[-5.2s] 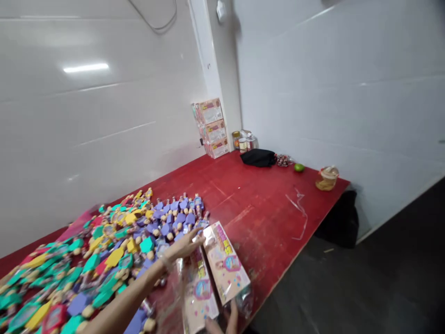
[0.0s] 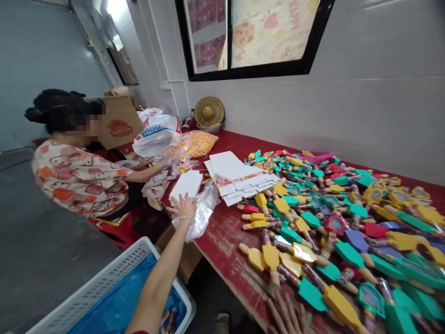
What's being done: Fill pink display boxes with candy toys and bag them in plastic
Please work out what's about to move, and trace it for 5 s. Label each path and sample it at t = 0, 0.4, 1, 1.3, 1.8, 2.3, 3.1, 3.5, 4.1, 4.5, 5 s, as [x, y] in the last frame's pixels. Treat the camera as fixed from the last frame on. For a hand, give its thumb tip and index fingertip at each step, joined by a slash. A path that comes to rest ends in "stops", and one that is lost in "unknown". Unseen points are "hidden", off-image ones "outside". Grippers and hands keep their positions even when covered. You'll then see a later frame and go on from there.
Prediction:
folding pink display carton: [240, 175] [240, 175] [312, 188] outside [418, 308] [394, 262] [376, 278] [406, 286] [421, 294] [420, 297] outside
left hand: [195, 202]/[188, 197] [224, 197]/[217, 187] unknown
right hand: [276, 314]/[272, 293] [268, 312]/[273, 291] [317, 317]/[335, 292] unknown

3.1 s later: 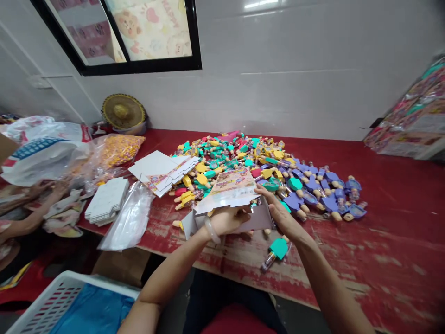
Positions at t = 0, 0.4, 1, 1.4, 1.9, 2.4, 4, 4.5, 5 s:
folding pink display carton: [228, 199] [241, 196] [242, 196] [240, 198] [242, 191] [228, 190] [244, 186] [233, 194] [233, 194]
notched cardboard insert: [108, 198] [108, 198] [108, 198] [108, 198] [108, 198] [108, 198] [108, 198] [102, 201] [139, 211]
left hand: [247, 217]/[248, 215] [217, 231]/[221, 211] [212, 201]/[213, 188] unknown
right hand: [274, 205]/[257, 190] [264, 197]/[267, 189] [270, 187]/[265, 186] [265, 197]/[264, 184] [264, 193]/[272, 183] [259, 205]/[267, 192] [247, 226]/[247, 220] unknown

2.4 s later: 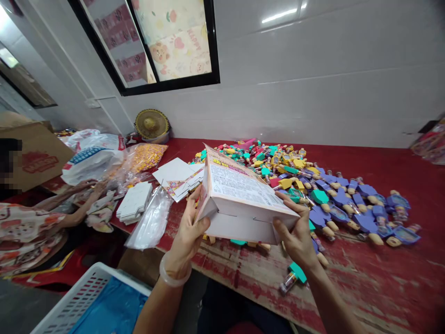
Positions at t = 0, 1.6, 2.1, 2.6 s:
folding pink display carton: [243, 199] [260, 196] [249, 203] [249, 203]
notched cardboard insert: [135, 199] [135, 199] [129, 201] [158, 214]
left hand: [207, 218]/[203, 186] [252, 253]/[251, 244] [146, 192]/[143, 192] [125, 240]/[131, 236]
right hand: [276, 217]/[285, 205] [264, 238]/[263, 232] unknown

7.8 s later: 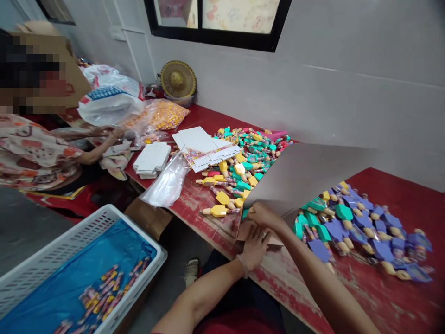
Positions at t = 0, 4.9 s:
left hand: [267, 246]/[270, 233] [252, 208]/[251, 205]

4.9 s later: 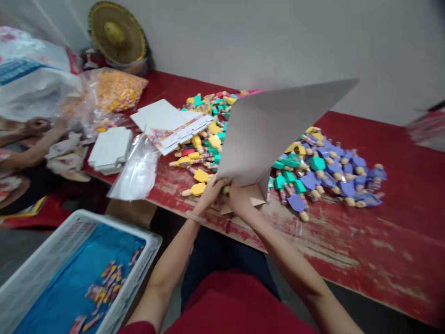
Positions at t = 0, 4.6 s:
right hand: [221, 195]/[226, 186] [201, 180]/[194, 178]

